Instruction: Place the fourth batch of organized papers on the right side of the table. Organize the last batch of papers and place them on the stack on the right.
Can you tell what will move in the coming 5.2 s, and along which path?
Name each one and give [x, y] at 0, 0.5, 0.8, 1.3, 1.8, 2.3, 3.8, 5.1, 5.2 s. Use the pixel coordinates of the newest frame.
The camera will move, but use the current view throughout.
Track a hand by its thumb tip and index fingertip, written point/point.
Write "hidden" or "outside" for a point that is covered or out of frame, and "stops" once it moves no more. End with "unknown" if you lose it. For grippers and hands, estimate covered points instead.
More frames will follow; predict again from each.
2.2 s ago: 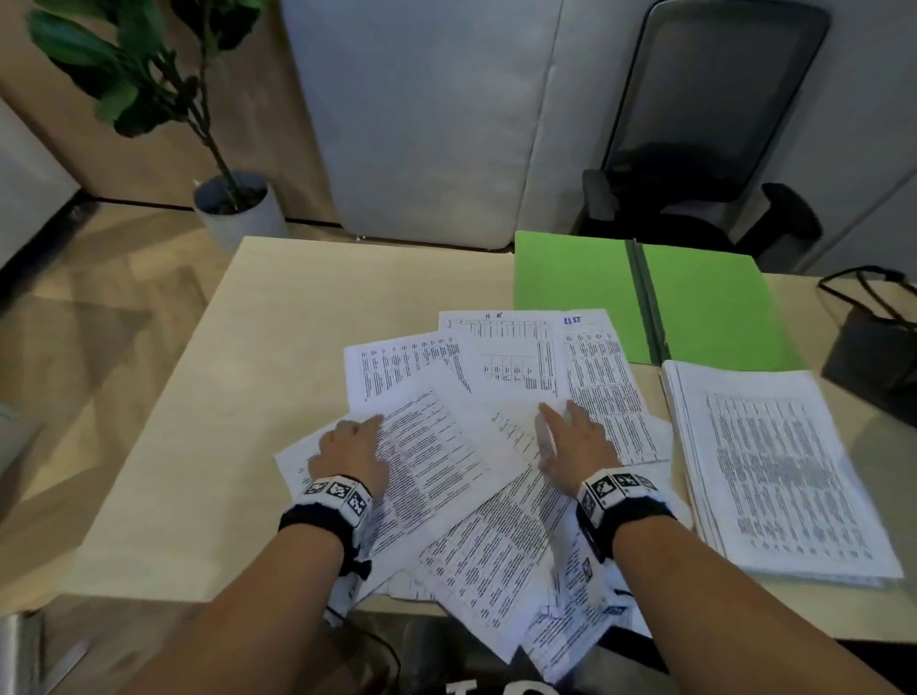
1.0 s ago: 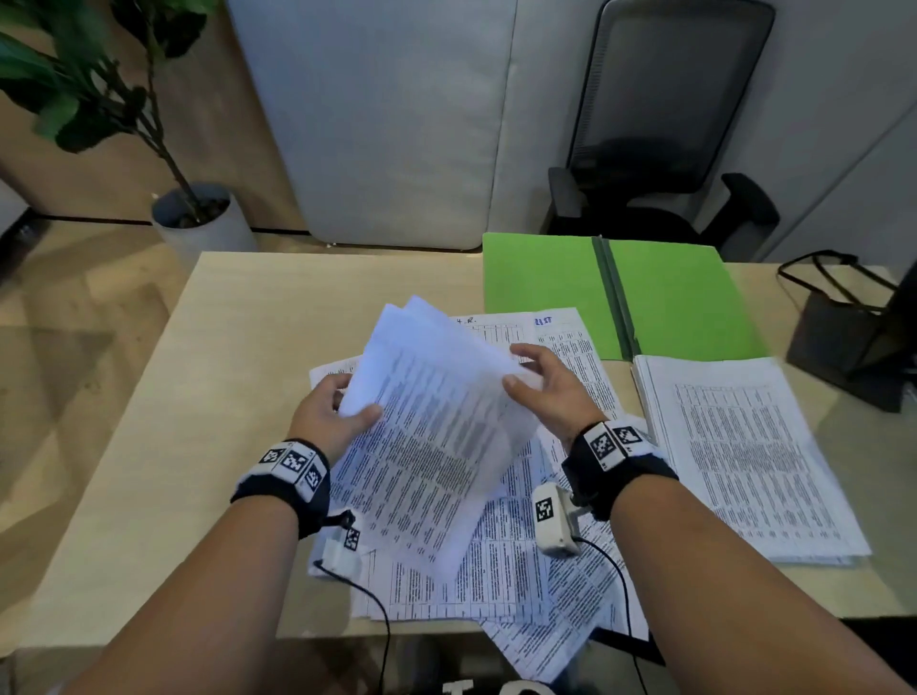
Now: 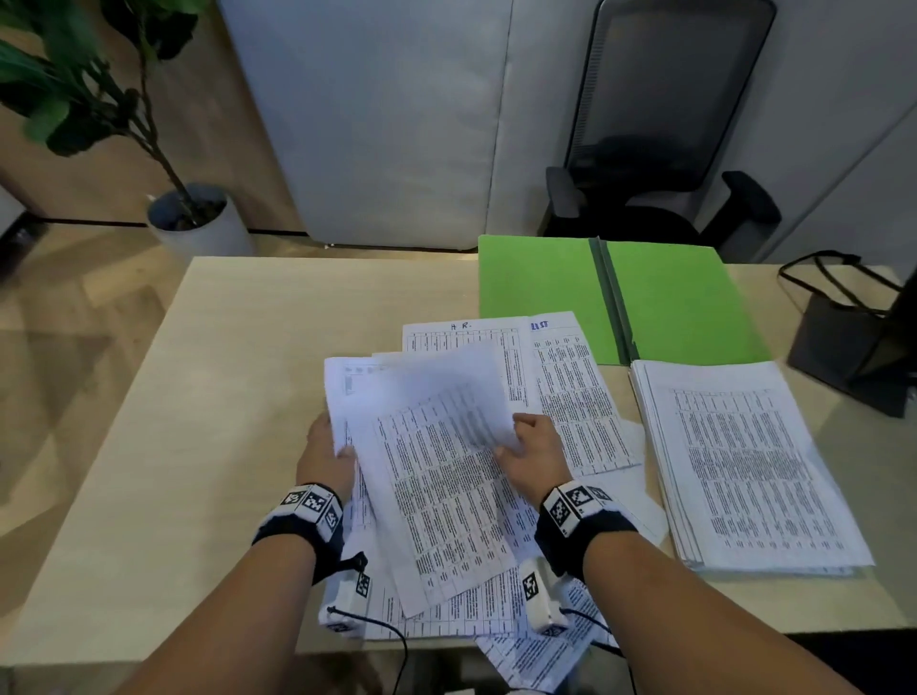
batch of printed sheets: [437, 476] [448, 474] [457, 488] [454, 462] [448, 364] [460, 366] [741, 465] hidden hidden
batch of sheets headed Task List: [480, 609] [480, 609] [480, 609] [480, 609] [480, 609] [480, 609] [480, 609] [597, 520] [546, 524]
left hand: [344, 446]/[326, 407] [387, 465]/[365, 440] [397, 485]/[380, 454] [392, 461]/[368, 427] [372, 379]/[331, 322] [387, 385]/[380, 342] [687, 487]/[684, 449] [453, 470]/[444, 423] [423, 489]/[405, 427]
right hand: [494, 450]/[511, 432] [504, 454]/[517, 427] [520, 473]/[521, 461] [515, 452]/[519, 411] [521, 373]/[543, 318] [524, 369]/[535, 335] [838, 492]/[824, 438] [595, 452]/[588, 434] [565, 455]/[571, 428]

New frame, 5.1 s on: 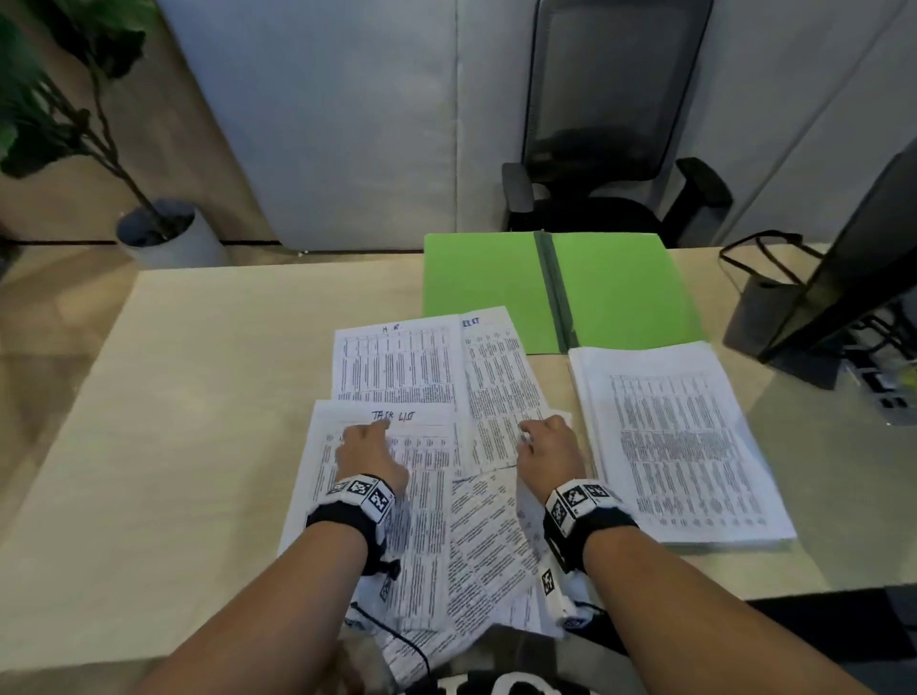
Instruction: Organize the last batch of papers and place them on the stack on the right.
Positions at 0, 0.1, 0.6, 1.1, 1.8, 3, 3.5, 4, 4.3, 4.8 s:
batch of sheets headed Task List: [408, 494] [395, 504] [378, 510] [401, 426] [393, 419] [366, 475] [387, 513] [440, 514] [433, 522] [383, 380]
left hand: [387, 465]/[381, 420] [358, 484]/[342, 426] [325, 448]/[318, 424] [350, 412]/[323, 401] [344, 407]/[319, 395] [289, 461]/[286, 460] [319, 470]/[318, 458] [377, 466]/[372, 462] [389, 469]/[376, 464] [315, 379]/[294, 344]
right hand: [525, 439]/[522, 422] [497, 444]/[506, 418] [460, 474]/[456, 413] [455, 395]/[463, 404] [490, 385]/[500, 352] [458, 522]/[450, 447] [476, 470]/[476, 407] [510, 455]/[531, 409] [485, 445]/[484, 401] [457, 381]/[474, 332]

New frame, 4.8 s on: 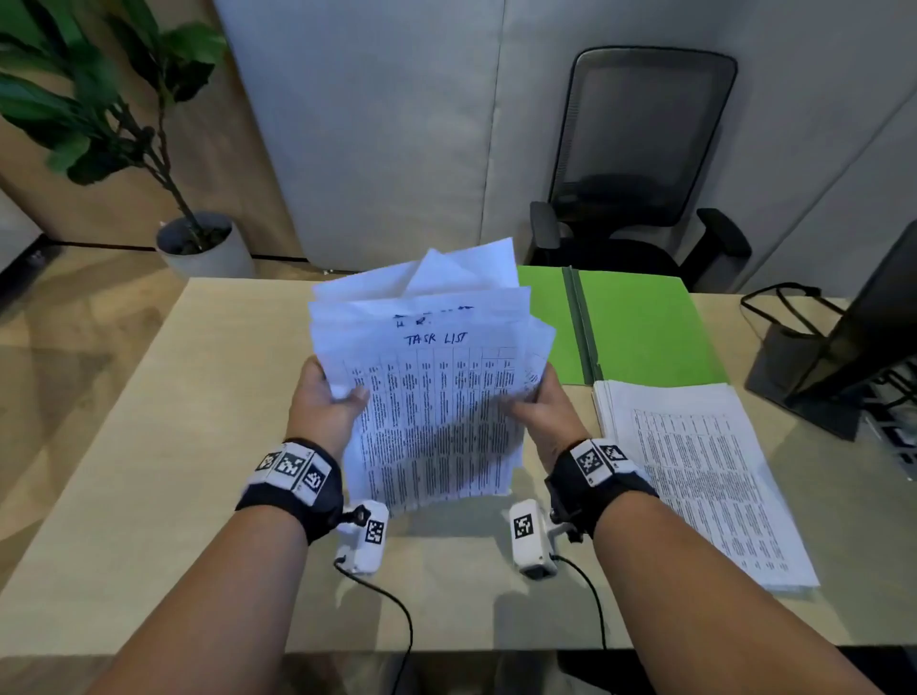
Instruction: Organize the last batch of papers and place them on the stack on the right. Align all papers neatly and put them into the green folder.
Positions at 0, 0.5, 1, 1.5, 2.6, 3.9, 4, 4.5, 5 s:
batch of sheets headed Task List: [433, 394] [441, 391] [451, 377] [461, 375] [684, 484] hidden hidden hidden hidden
thick stack of printed papers: [705, 480] [705, 480] [705, 480] [705, 480] [705, 480] [532, 334] [531, 338] [516, 360] [511, 359]
left hand: [365, 389]/[349, 355] [374, 395]/[353, 345] [391, 381]/[370, 333] [396, 380]/[388, 363] [635, 456]/[617, 437] [449, 340]/[443, 297] [450, 350]/[441, 303] [458, 365]/[442, 324] [479, 349]/[450, 321]
right hand: [495, 402]/[514, 356] [505, 395]/[518, 347] [519, 387]/[535, 327] [529, 395]/[533, 396] [756, 481]/[764, 463] [584, 344]/[595, 321] [578, 361]/[598, 323] [568, 376]/[585, 337] [553, 316]/[547, 252]

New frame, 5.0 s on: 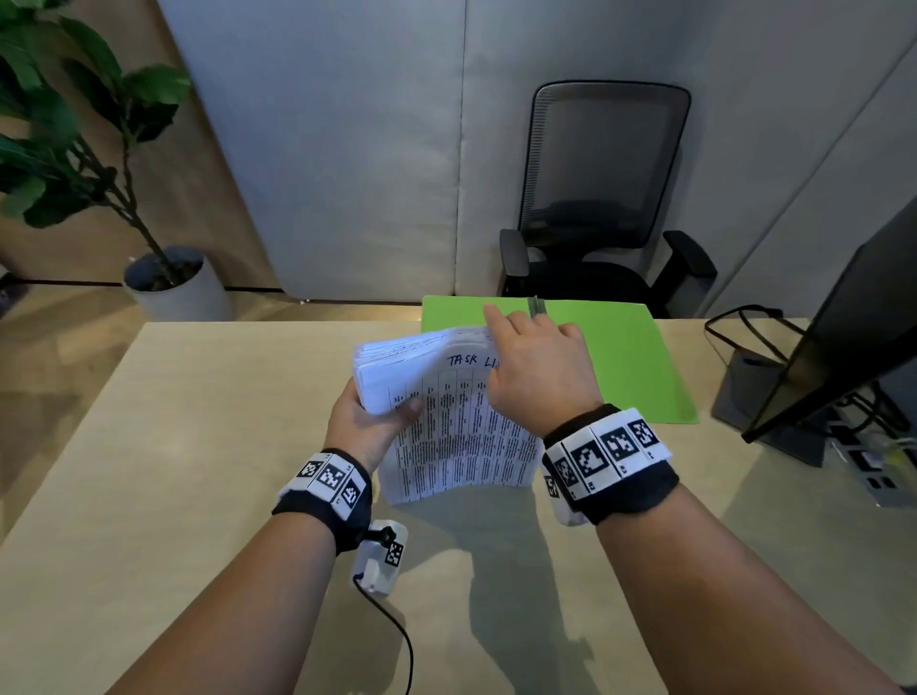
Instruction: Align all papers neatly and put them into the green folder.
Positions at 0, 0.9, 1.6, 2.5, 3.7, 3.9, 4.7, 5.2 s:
thick stack of printed papers: [451, 416] [432, 369] [441, 425] [439, 426] [485, 401] [505, 374] [560, 396] [518, 459]
green folder: [595, 355] [595, 355] [595, 355] [595, 355] [595, 355] [595, 355] [472, 395] [433, 456]
left hand: [427, 400]/[399, 369] [364, 392]/[344, 367] [366, 433]/[346, 398] [375, 422]/[372, 395] [434, 433]/[428, 405] [463, 406]/[454, 383] [409, 468]/[401, 434] [298, 517]/[318, 472]
right hand: [498, 364]/[490, 299] [533, 340]/[531, 338] [527, 429]/[534, 389] [517, 367]/[530, 364] [531, 440]/[534, 412] [563, 410]/[562, 394] [608, 420]/[605, 404] [572, 483]/[565, 474]

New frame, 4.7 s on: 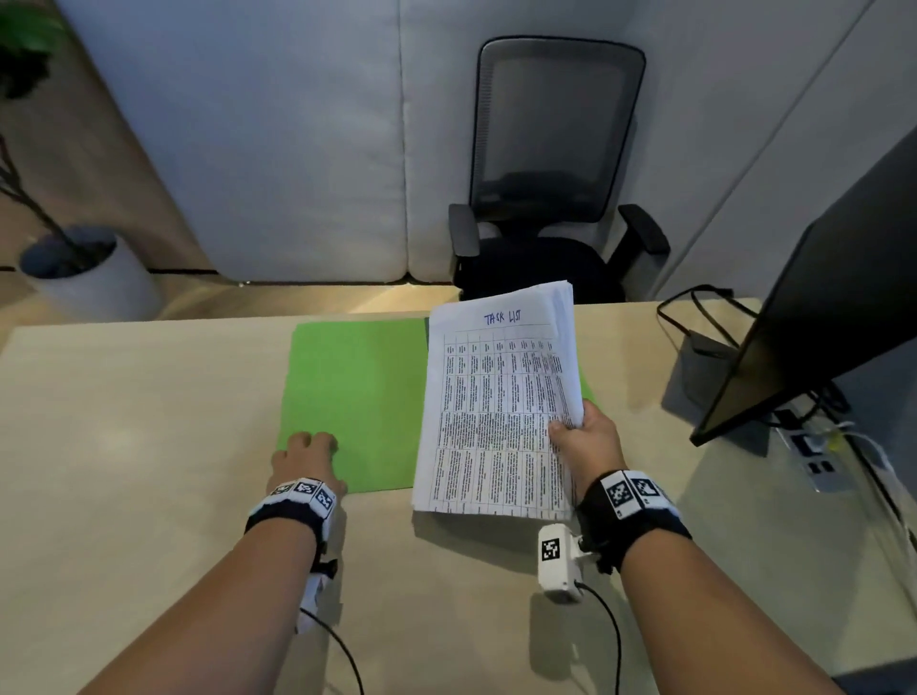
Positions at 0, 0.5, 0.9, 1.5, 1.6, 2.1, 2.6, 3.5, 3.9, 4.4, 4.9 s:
thick stack of printed papers: [499, 406] [458, 471] [461, 471] [462, 367] [474, 357] [487, 393] [464, 460] [462, 471] stops
green folder: [408, 401] [365, 473] [371, 469] [371, 469] [371, 469] [371, 469] [371, 469] [371, 469] [371, 469] [371, 469] [380, 472]
left hand: [339, 486]/[331, 447] [206, 556]/[233, 499] [377, 500]/[384, 472] [389, 382]/[386, 350] [399, 371]/[394, 339] [402, 443]/[395, 408] [391, 497]/[384, 485] [316, 493]/[310, 465] [170, 553]/[159, 533] [191, 523]/[173, 534] [194, 516]/[181, 534]
right hand: [552, 427]/[549, 408] [517, 491]/[511, 480] [516, 489]/[511, 473] [524, 404]/[529, 385] [535, 401]/[541, 379] [538, 453]/[544, 430] [536, 507]/[529, 474] [482, 506]/[476, 458] [409, 551]/[394, 501] [413, 537]/[392, 488] [406, 548]/[396, 488]

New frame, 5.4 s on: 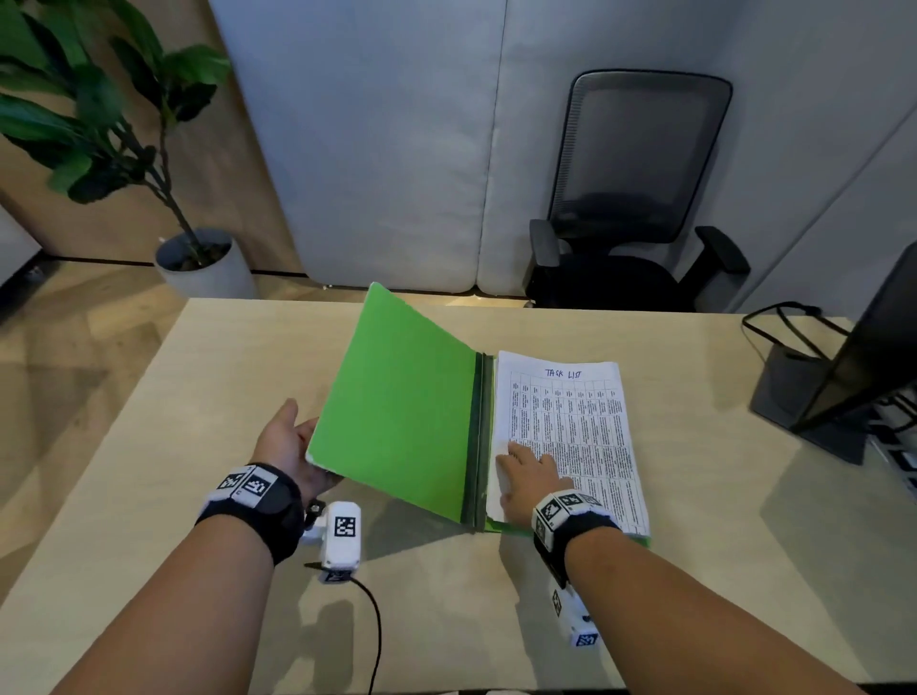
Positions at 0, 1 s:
green folder: [473, 434] [555, 448]
left hand: [304, 403]/[351, 418] [515, 529]/[527, 477]
right hand: [506, 493]/[498, 455] [620, 533]/[626, 474]

